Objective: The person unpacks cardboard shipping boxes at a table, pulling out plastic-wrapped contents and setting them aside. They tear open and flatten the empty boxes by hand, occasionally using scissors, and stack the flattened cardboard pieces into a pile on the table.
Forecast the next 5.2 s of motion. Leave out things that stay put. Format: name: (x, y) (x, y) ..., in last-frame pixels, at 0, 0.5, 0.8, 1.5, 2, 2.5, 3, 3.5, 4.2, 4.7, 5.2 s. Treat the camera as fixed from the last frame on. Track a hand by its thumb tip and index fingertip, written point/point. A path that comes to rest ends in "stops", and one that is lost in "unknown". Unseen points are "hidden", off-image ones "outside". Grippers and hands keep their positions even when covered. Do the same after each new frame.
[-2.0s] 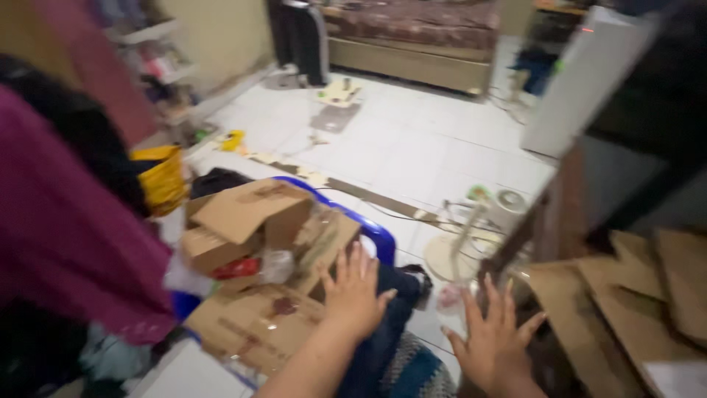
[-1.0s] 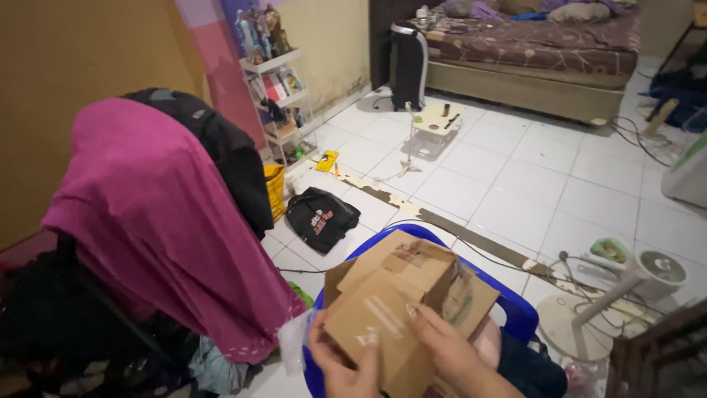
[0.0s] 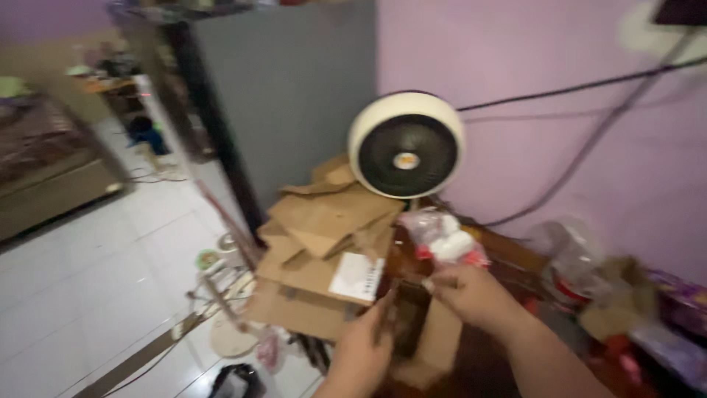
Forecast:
brown cardboard mailer box with white Z logo: (420, 329) (472, 315) (427, 267) (457, 294) (480, 318) (488, 321) (482, 317) (483, 322) (476, 339) (457, 333) (452, 325)
left hand: (393, 324)/(385, 295) (431, 288)/(423, 280) (402, 255)/(411, 240) (458, 317)/(463, 308) (469, 288)/(468, 288) (473, 291)/(476, 299) (456, 267)/(460, 270) (451, 281)/(445, 261) (450, 319)/(461, 289) (443, 315)/(428, 321) (431, 322)/(418, 319)
right hand: (430, 289)/(431, 290) (501, 322)/(498, 304) (483, 347)/(475, 309) (528, 303)/(523, 278) (524, 317)/(523, 319) (522, 327)/(547, 299) (549, 292)/(542, 294) (533, 309)/(529, 299) (543, 355)/(534, 327) (499, 388)/(485, 360) outside/(464, 378)

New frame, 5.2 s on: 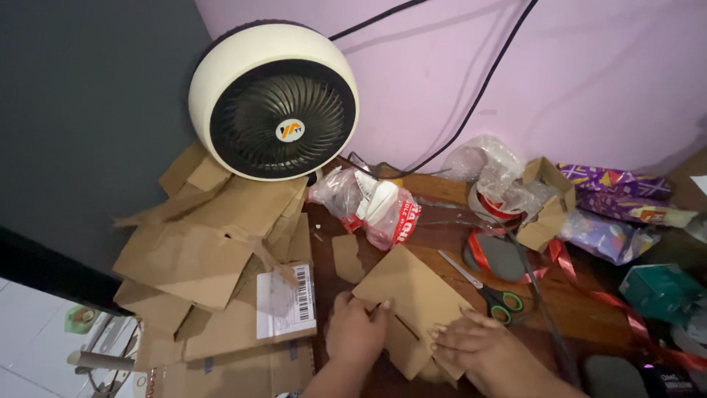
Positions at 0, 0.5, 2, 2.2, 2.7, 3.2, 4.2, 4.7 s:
brown cardboard mailer box with white Z logo: (411, 312) (410, 319) (453, 309) (438, 304) (318, 257) (144, 210) (227, 217) (208, 213)
left hand: (385, 306)/(370, 305) (381, 298)/(353, 295) (412, 288)/(415, 270) (396, 276)/(395, 259) (273, 286)/(273, 252) (121, 229)/(133, 227) (200, 219)/(192, 231) (238, 232)/(225, 209)
right hand: (459, 364)/(436, 351) (478, 335)/(446, 304) (488, 270)/(493, 252) (483, 280)/(471, 259) (397, 333)/(360, 318) (218, 244)/(178, 226) (249, 267)/(249, 234) (242, 269)/(247, 234)

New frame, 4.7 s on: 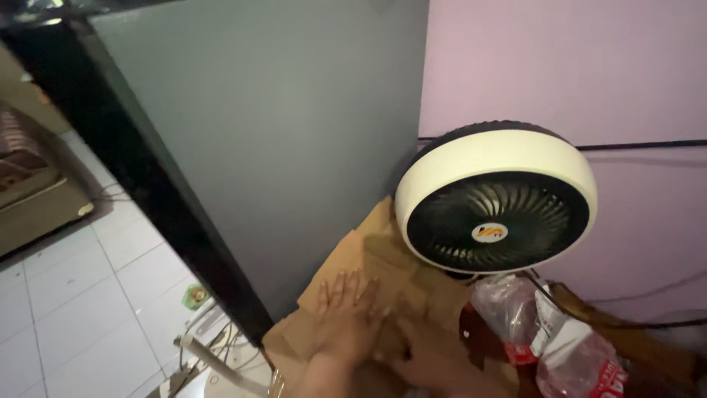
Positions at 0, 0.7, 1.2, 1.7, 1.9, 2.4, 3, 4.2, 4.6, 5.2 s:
brown cardboard mailer box with white Z logo: (365, 282) (368, 269) (390, 246) stops
left hand: (382, 309)/(374, 276) (388, 288)/(376, 257) outside unknown
right hand: (380, 358)/(388, 313) (412, 328)/(429, 285) outside/(340, 386) outside outside outside outside outside outside outside

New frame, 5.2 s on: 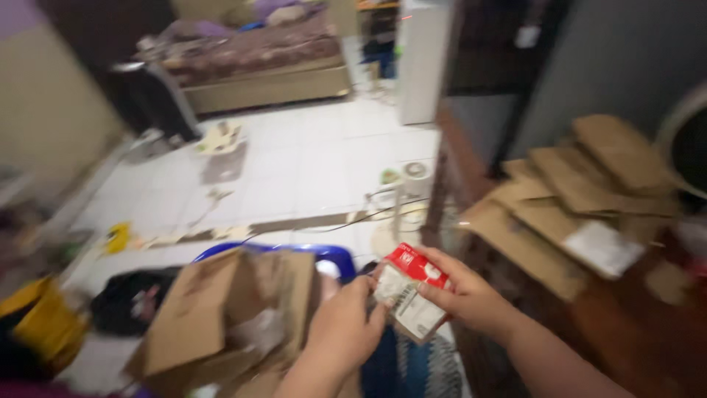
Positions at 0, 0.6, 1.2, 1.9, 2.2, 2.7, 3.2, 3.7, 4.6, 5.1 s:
small plain brown cardboard box: (412, 291) outside outside outside outside outside outside outside outside outside
plastic wrapper with red fragile tape and white label: (412, 285) outside outside outside outside outside outside outside outside outside
left hand: (387, 302)/(374, 288) outside outside outside outside outside outside outside outside outside
right hand: (421, 288)/(416, 254) outside outside outside outside outside outside outside outside outside

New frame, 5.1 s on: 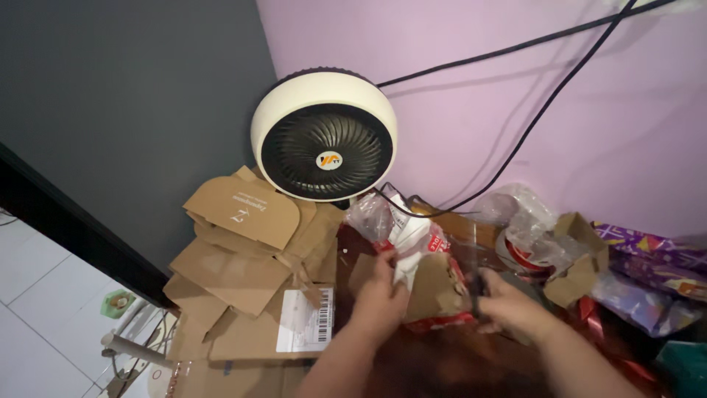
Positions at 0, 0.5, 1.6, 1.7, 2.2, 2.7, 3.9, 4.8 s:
small plain brown cardboard box: (433, 292) (422, 285) (412, 280) (414, 282) (424, 293) (427, 303) (429, 316) (549, 250)
plastic wrapper with red fragile tape and white label: (431, 301) (419, 303) (402, 287) (407, 288) (415, 300) (414, 307) (418, 323) (450, 281)
scissors with black and green handles: (475, 276) (459, 265) (487, 350) stops
left hand: (403, 284)/(395, 254) (389, 258)/(387, 256) (401, 253)/(395, 244) (409, 251)/(404, 244) (410, 247)/(407, 246) (414, 248)/(414, 250) (407, 265)/(409, 255) (411, 242)/(416, 247)
right hand: (457, 295)/(467, 283) (441, 284)/(444, 270) (467, 301)/(472, 275) (438, 284)/(438, 255) (421, 277)/(429, 247) (431, 284)/(434, 281) (411, 301)/(426, 282) (581, 240)/(573, 238)

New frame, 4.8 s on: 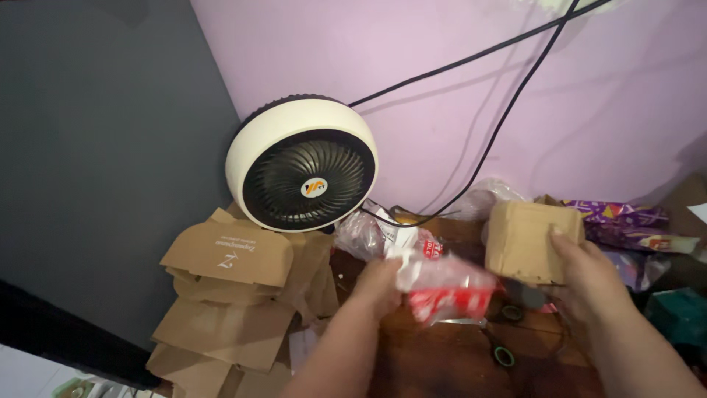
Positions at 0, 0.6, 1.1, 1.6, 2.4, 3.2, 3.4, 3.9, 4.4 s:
small plain brown cardboard box: (534, 243) (455, 291) (416, 316) (445, 336) (442, 352) (449, 297) (455, 297) (459, 308) (439, 293)
plastic wrapper with red fragile tape and white label: (444, 290) (466, 264) (466, 264) (466, 264) (466, 264) hidden hidden hidden hidden
left hand: (401, 259)/(406, 262) (431, 280)/(457, 274) (387, 290)/(429, 296) (411, 307)/(448, 313) (401, 356)/(386, 334) (434, 357)/(359, 311) (452, 333)/(379, 278) (419, 313)/(416, 298) (413, 311)/(388, 251)
right hand: (560, 230)/(551, 228) (478, 286)/(470, 281) (454, 340)/(427, 313) (465, 323)/(447, 310) (464, 311)/(465, 304) (495, 271)/(481, 254) (489, 270)/(469, 254) (490, 258)/(476, 236) (473, 260)/(464, 249)

